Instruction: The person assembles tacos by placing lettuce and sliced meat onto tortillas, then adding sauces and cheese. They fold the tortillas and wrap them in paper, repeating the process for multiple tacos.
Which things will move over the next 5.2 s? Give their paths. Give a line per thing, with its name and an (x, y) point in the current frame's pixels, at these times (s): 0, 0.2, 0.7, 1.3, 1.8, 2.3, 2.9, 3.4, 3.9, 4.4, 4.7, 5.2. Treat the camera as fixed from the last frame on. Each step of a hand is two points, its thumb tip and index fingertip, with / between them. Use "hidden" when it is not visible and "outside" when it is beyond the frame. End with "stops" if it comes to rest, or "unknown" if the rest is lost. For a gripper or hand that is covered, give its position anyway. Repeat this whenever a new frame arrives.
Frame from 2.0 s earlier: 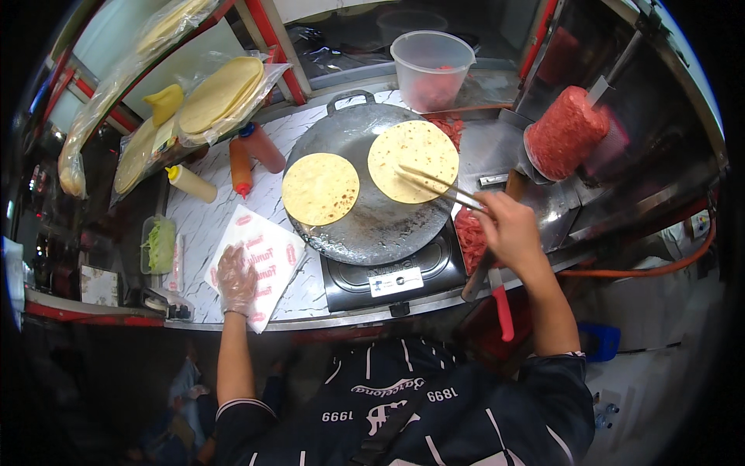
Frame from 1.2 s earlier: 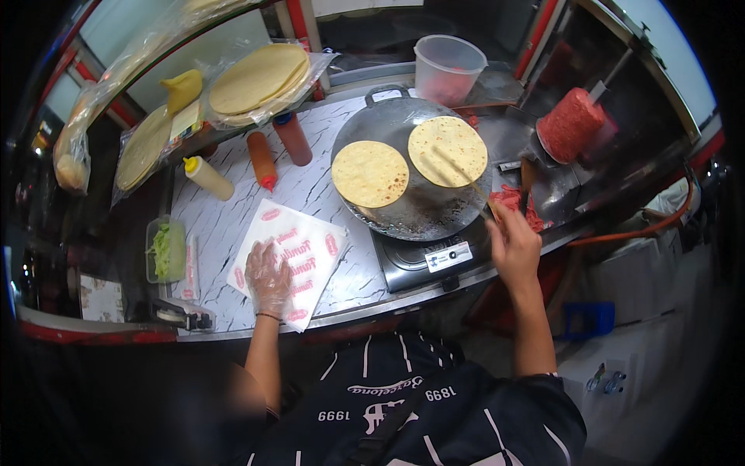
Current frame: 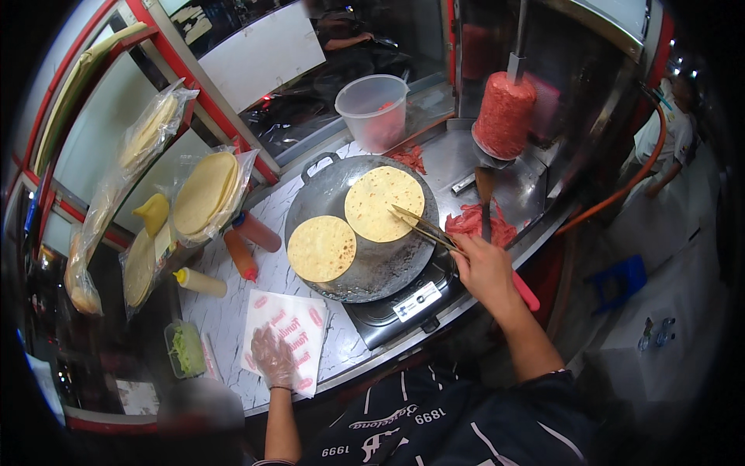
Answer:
gold metal tongs: (426, 228) (427, 230) (419, 239) (417, 238) (427, 232) (338, 277) (352, 268) (429, 226) (438, 228) (471, 190) (464, 197) (446, 224)
right hand: (454, 253)/(456, 239) (451, 253)/(456, 239) (440, 265)/(448, 252) (442, 267)/(447, 250) (455, 265)/(459, 242) (383, 301)/(363, 280) (377, 288)/(380, 272) (454, 254)/(457, 234) (463, 249)/(466, 221) (502, 231)/(500, 200) (499, 253)/(488, 219) (482, 268)/(468, 241)

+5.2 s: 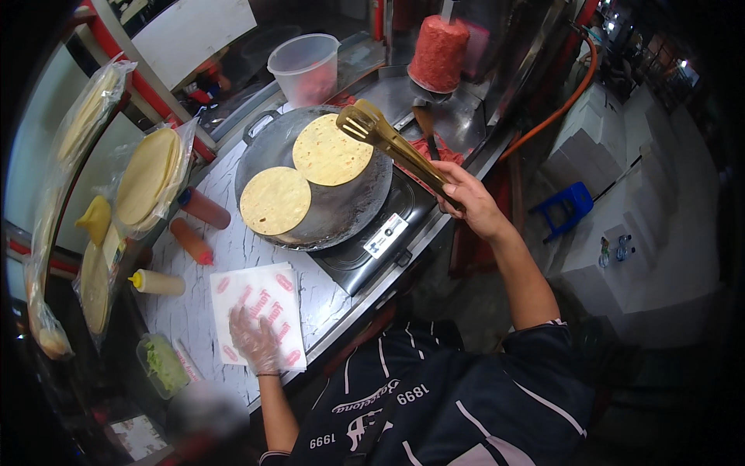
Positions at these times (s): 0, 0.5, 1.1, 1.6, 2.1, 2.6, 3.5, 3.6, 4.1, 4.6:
gold metal tongs: (402, 151) (408, 174) (387, 176) (311, 200) (339, 177) (358, 204) (376, 161) (380, 162) (373, 166) (355, 173)
lightly toasted tortilla: (333, 149) (333, 149) (330, 151) (246, 222) (254, 317) stops
tortilla with brown spots: (275, 200) (275, 200) (275, 200) (282, 195) (288, 190) (306, 183) (329, 169) stops
left hand: (263, 321)/(244, 309) (267, 319)/(248, 308) (271, 319)/(250, 306) (235, 317)/(237, 301) (221, 313)/(226, 303) (239, 344)/(220, 330) (164, 381)/(159, 378) (155, 371)/(151, 366) (151, 365)/(151, 359) (136, 369)/(133, 363)
right hand: (445, 185)/(425, 165) (443, 193)/(436, 164) (431, 188)/(410, 169) (360, 214)/(352, 195) (370, 185)/(369, 167) (408, 205)/(379, 193) (415, 164)/(405, 153) (417, 159)/(406, 146) (413, 180)/(401, 160) (401, 185)/(386, 165)

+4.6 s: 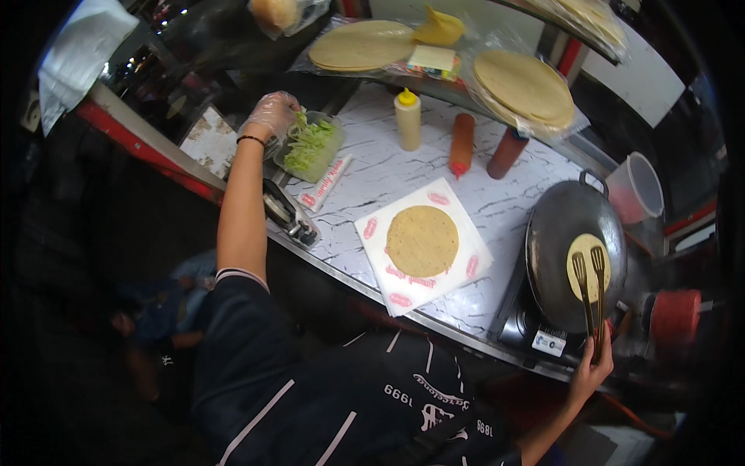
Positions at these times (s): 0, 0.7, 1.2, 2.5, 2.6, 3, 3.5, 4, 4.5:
gold metal tongs: (592, 297) (461, 286) (460, 284) (471, 297) (472, 296) (471, 300) (460, 304) (616, 305) (616, 255)
handful of shredded lettuce: (298, 121) (417, 238) (420, 242) stops
pinch of pale sliced vegetables: hidden hidden hidden (289, 122) (291, 120) (406, 212) (417, 230) hidden hidden
bunch of red meat slices: hidden hidden hidden hidden hidden hidden hidden (642, 265) (613, 234)
left hand: (293, 118)/(298, 112) (403, 248)/(413, 224) (409, 257)/(423, 223) (284, 117)/(284, 117) (285, 116)/(286, 116) (399, 209)/(398, 203) (404, 227)/(415, 218) (405, 250)/(414, 214) (394, 233)/(399, 214)
right hand: (593, 340)/(604, 321) (471, 319)/(481, 300) (474, 315)/(481, 295) (482, 335)/(495, 316) (483, 335)/(495, 315) (478, 337)/(492, 318) (469, 336)/(480, 318) (601, 347)/(610, 335) (620, 275)/(616, 278)

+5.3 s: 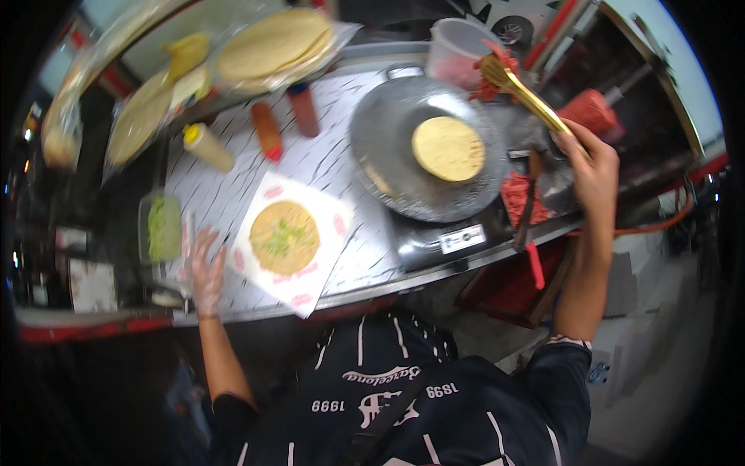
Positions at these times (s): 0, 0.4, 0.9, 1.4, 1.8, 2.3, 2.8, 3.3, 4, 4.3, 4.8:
gold metal tongs: (527, 98) (311, 241) (321, 247) (347, 237) (540, 153) (536, 153) (523, 116) (428, 73) (302, 44) stops
tortilla with brown spots: (448, 149) (448, 149) (448, 149) (448, 149) (448, 149) (448, 149) (459, 115) (440, 133) stops
bunch of red meat slices: (495, 72) (273, 241) (281, 249) (292, 247) stops
dark red sauce bottle with blue cap: (304, 110) (304, 110) (304, 110) (304, 110) (304, 110) (304, 110) (304, 110) (304, 110) (325, 101) (302, 152) (252, 197)
left hand: (222, 251)/(217, 235) (247, 252)/(244, 234) (282, 254)/(280, 235) (284, 259)/(281, 231) (288, 265)/(263, 214) (275, 276)/(258, 228) (247, 275)/(227, 243) (250, 289)/(237, 264) (285, 374)/(286, 369) (295, 382)/(297, 380) (269, 351)/(265, 347)
right hand: (562, 133)/(559, 122) (354, 254)/(340, 239) (354, 260)/(348, 244) (392, 256)/(385, 239) (560, 186)/(562, 171) (553, 183)/(554, 160) (559, 150)/(554, 122) (461, 111)/(464, 90) (310, 128)/(332, 112) (298, 175)/(319, 145) (233, 211)/(246, 169)

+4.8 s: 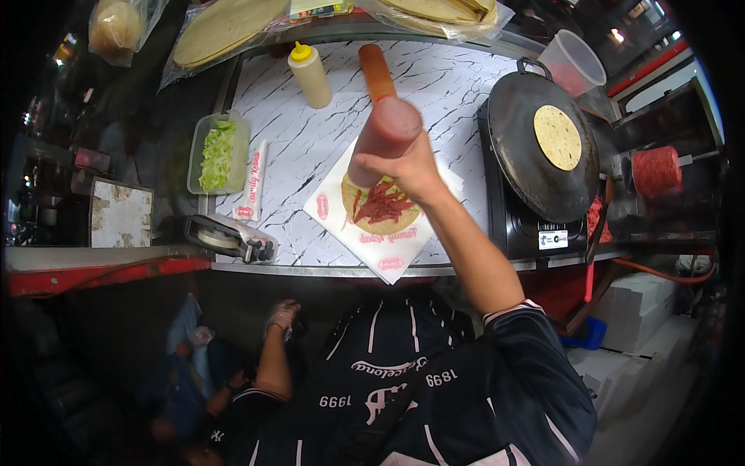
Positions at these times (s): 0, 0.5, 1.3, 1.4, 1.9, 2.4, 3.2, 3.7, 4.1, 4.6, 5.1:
dark red sauce bottle with blue cap: (382, 142) (449, 110) (432, 70) stops
orange sauce bottle with red cap: (376, 72) (376, 72) (377, 72) (376, 70) (443, 146) (467, 162) (477, 164) (458, 165) (498, 188) (459, 96) (384, 74)
left hand: (300, 306)/(295, 301) (318, 312)/(318, 313) (364, 203)/(362, 193) (353, 212)/(351, 202) (361, 258)/(362, 243) (360, 258)/(360, 243) (358, 256)/(359, 242) (359, 257)/(359, 241) (360, 256)/(360, 242) (359, 261)/(361, 242) (362, 263)/(363, 243)
right hand: (359, 152)/(378, 108) (463, 84)/(464, 75) (378, 78)/(394, 69) (358, 72)/(379, 56) (436, 153)/(437, 126) (453, 168)/(468, 144) (457, 178)/(478, 146) (439, 169)/(460, 136) (477, 194)/(496, 163) (421, 132)/(429, 82) (355, 99)/(383, 64)

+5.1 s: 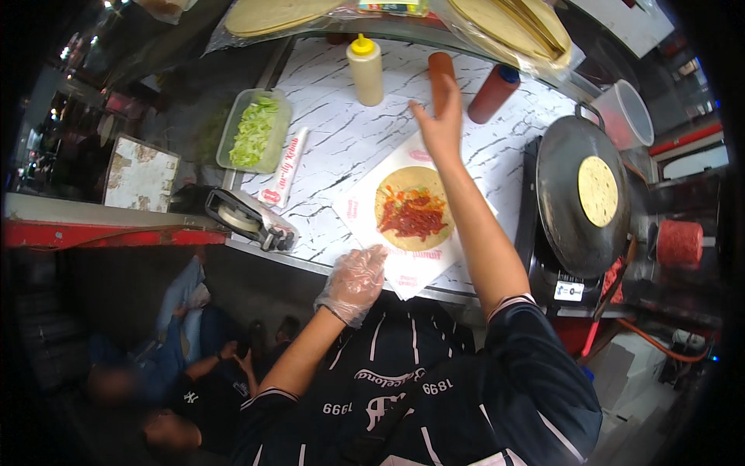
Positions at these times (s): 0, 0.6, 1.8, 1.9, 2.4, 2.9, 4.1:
mayonnaise bottle with yellow cap: (365, 71) (503, 141) (496, 230) (509, 218) (480, 219) (451, 199) (391, 90)
left hand: (379, 272)/(385, 252) (352, 241)/(357, 222) (353, 239)/(356, 213) (353, 238)/(356, 214) (352, 236)/(357, 214) (353, 236)/(358, 213) (350, 236)/(356, 208)
right hand: (408, 105)/(443, 75) (488, 130)/(494, 98) (512, 230)/(529, 204) (515, 227)/(530, 203) (501, 216)/(521, 192) (459, 203)/(481, 173) (410, 82)/(393, 76)

